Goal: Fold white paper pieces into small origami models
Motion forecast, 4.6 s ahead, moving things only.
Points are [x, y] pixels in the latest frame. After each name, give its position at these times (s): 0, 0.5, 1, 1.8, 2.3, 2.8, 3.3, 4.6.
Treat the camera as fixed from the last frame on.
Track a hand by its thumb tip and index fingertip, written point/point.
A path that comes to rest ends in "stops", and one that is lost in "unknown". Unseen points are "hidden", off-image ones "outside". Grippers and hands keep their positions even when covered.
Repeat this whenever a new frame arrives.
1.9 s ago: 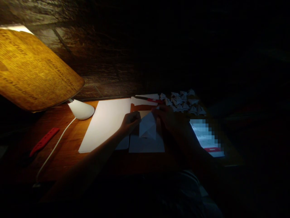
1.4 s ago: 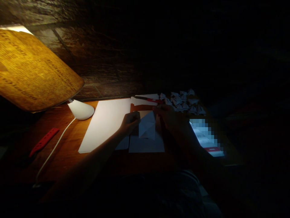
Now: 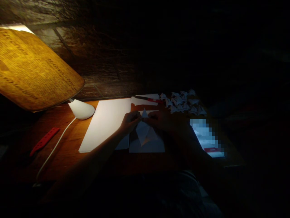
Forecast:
folded white origami paper: [143, 128] [145, 131] [147, 127] [147, 126] [145, 129] [146, 128] [146, 130] [142, 119]
left hand: [145, 118]/[138, 122] [148, 122]/[140, 125] [145, 120]/[139, 123] [144, 118]/[140, 121] [143, 119]/[139, 123] [144, 120]/[140, 123] [146, 120]/[141, 123] [137, 112]/[137, 114]
right hand: [143, 119]/[149, 123] [144, 119]/[149, 121] [152, 111]/[156, 116] [151, 108]/[156, 115] [151, 111]/[155, 115] [150, 110]/[154, 115] [144, 115]/[151, 118] [147, 117]/[148, 118]

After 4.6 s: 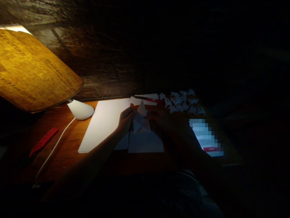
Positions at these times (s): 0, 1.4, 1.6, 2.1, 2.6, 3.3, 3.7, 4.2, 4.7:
folded white origami paper: [141, 119] [144, 122] [143, 121] [144, 123] [145, 125] [143, 124] [144, 119] [144, 121] [140, 120]
left hand: [137, 112]/[136, 114] [139, 115]/[139, 113] [137, 115]/[138, 110] [134, 113]/[138, 115] [143, 117]/[141, 119] [134, 108]/[133, 116] [139, 114]/[140, 109] [143, 116]/[142, 115] [142, 116]/[139, 118]
right hand: [146, 117]/[147, 118] [145, 116]/[145, 114] [145, 114]/[145, 114] [145, 115]/[145, 116] [143, 117]/[145, 116] [143, 115]/[149, 120] [145, 111]/[148, 117] [144, 112]/[149, 118] [143, 118]/[145, 119]

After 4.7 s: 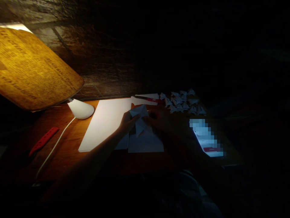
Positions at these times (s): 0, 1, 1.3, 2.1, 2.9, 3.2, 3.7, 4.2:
folded white origami paper: [140, 119] [141, 113] [142, 112] [143, 115] [144, 109] stops
left hand: [142, 115]/[139, 118] [141, 113]/[141, 112] [140, 112]/[137, 117] [138, 113]/[138, 111] [142, 115]/[133, 107] [141, 115]/[133, 107] [144, 117]/[142, 115] [143, 117]/[140, 118]
right hand: [143, 118]/[146, 119] [147, 112]/[149, 115] [149, 110]/[149, 111] [150, 114]/[147, 110] [146, 113]/[153, 105] [144, 113]/[150, 113] [143, 116]/[147, 118] [143, 115]/[148, 119]

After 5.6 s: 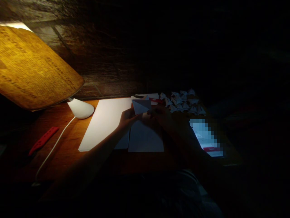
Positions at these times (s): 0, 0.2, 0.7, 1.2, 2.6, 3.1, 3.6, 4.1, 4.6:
folded white origami paper: [142, 108] [141, 110] [142, 111] [142, 110] [140, 114] [142, 114] stops
left hand: [143, 115]/[141, 114] [143, 116]/[142, 115] [144, 119]/[142, 116] [143, 118]/[143, 114] [144, 115]/[138, 109] [143, 113]/[135, 110] [141, 114]/[137, 116] [142, 119]/[138, 120] [143, 120]/[139, 121]
right hand: [146, 110]/[149, 115] [144, 113]/[148, 117] [143, 118]/[147, 120] [142, 116]/[145, 117] [145, 115]/[147, 114] [149, 112]/[151, 111] [148, 115]/[150, 115] stops

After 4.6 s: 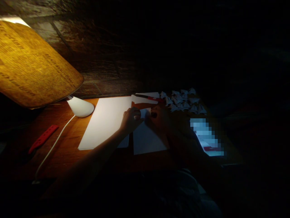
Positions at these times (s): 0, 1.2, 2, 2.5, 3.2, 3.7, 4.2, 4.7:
left hand: [143, 119]/[139, 119] [143, 119]/[143, 120] stops
right hand: [148, 115]/[150, 117] [147, 120]/[147, 118] [153, 119]/[147, 120] [148, 114]/[146, 118] [150, 117]/[146, 117] [148, 121]/[146, 119] [146, 124]/[147, 120] [146, 123]/[148, 120]

